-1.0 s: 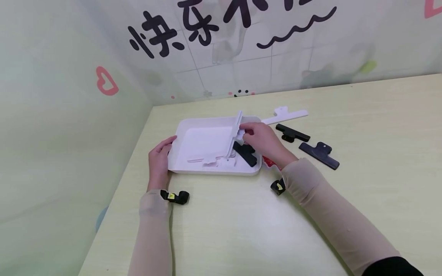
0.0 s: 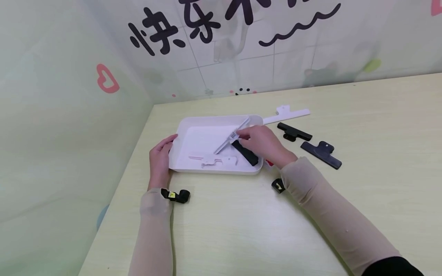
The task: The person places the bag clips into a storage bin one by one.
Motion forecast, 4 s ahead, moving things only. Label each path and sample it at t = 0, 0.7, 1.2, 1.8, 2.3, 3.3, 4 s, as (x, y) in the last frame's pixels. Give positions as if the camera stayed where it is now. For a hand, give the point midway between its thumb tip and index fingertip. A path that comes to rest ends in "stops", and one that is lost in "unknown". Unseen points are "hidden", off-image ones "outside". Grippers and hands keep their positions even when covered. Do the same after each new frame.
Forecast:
white bag clip with blue-grey edge: (232, 136) (228, 142) (220, 143) stops
right hand: (231, 137) (228, 146) (230, 150) (230, 149) (235, 135) (275, 128) (279, 131)

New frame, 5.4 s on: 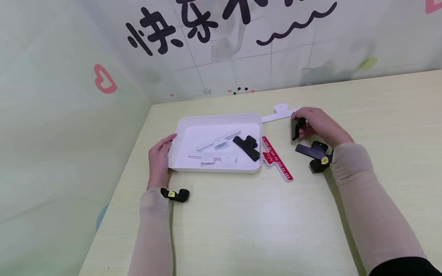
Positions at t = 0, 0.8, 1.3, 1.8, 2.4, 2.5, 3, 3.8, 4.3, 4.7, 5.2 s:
black bag clip: (297, 127) (256, 120) (235, 130) (232, 138) (234, 139) (234, 139) (233, 139) (228, 145) (225, 145) (223, 145) (222, 143)
right hand: (286, 117) (258, 115) (237, 123) (229, 135) (228, 139) (228, 140) (227, 143) (224, 149) stops

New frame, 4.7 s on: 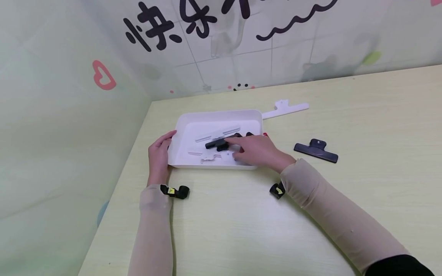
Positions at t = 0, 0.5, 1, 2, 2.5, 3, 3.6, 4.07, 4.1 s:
black bag clip: (222, 142) (222, 141) (208, 142) stops
red and white ruler bag clip: hidden hidden hidden (275, 156) (272, 155) (273, 156) (275, 155) (273, 146) (273, 145)
right hand: (224, 147) (224, 150) (225, 145) (259, 152) (253, 158) (258, 159) (265, 151) (266, 138) (266, 137)

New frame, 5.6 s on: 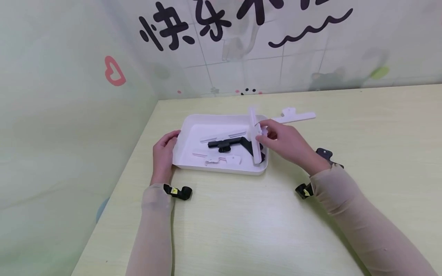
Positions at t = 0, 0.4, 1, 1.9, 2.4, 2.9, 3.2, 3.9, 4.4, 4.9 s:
red and white ruler bag clip: (256, 136) (248, 142) (250, 150) (245, 152) (243, 152) (239, 151) stops
right hand: (251, 132) (243, 141) (243, 146) (243, 149) (242, 149) (240, 147) (240, 148) (241, 151) (248, 143) (269, 131)

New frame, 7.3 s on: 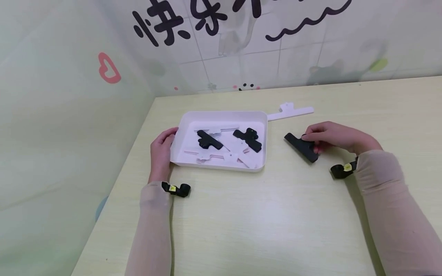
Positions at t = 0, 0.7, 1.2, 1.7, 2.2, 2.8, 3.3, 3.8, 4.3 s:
dark navy bag clip: (303, 146) (286, 125) (280, 120) (273, 113) (260, 115) (250, 121) (249, 127) (247, 131) (243, 135)
right hand: (300, 141) (287, 124) (281, 118) (274, 112) (259, 110) (248, 118) (245, 124) (244, 127) (242, 129)

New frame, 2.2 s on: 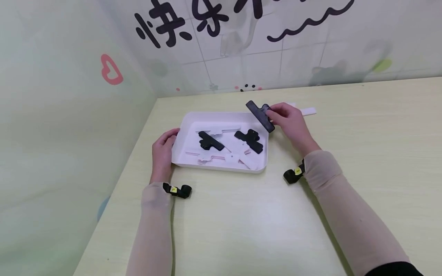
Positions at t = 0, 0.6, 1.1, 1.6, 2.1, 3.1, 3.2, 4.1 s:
dark navy bag clip: (261, 116) (252, 122) (251, 128) (249, 133) stops
right hand: (260, 111) (249, 119) (246, 125) (245, 128) (243, 130) (242, 125) (244, 122) (282, 102)

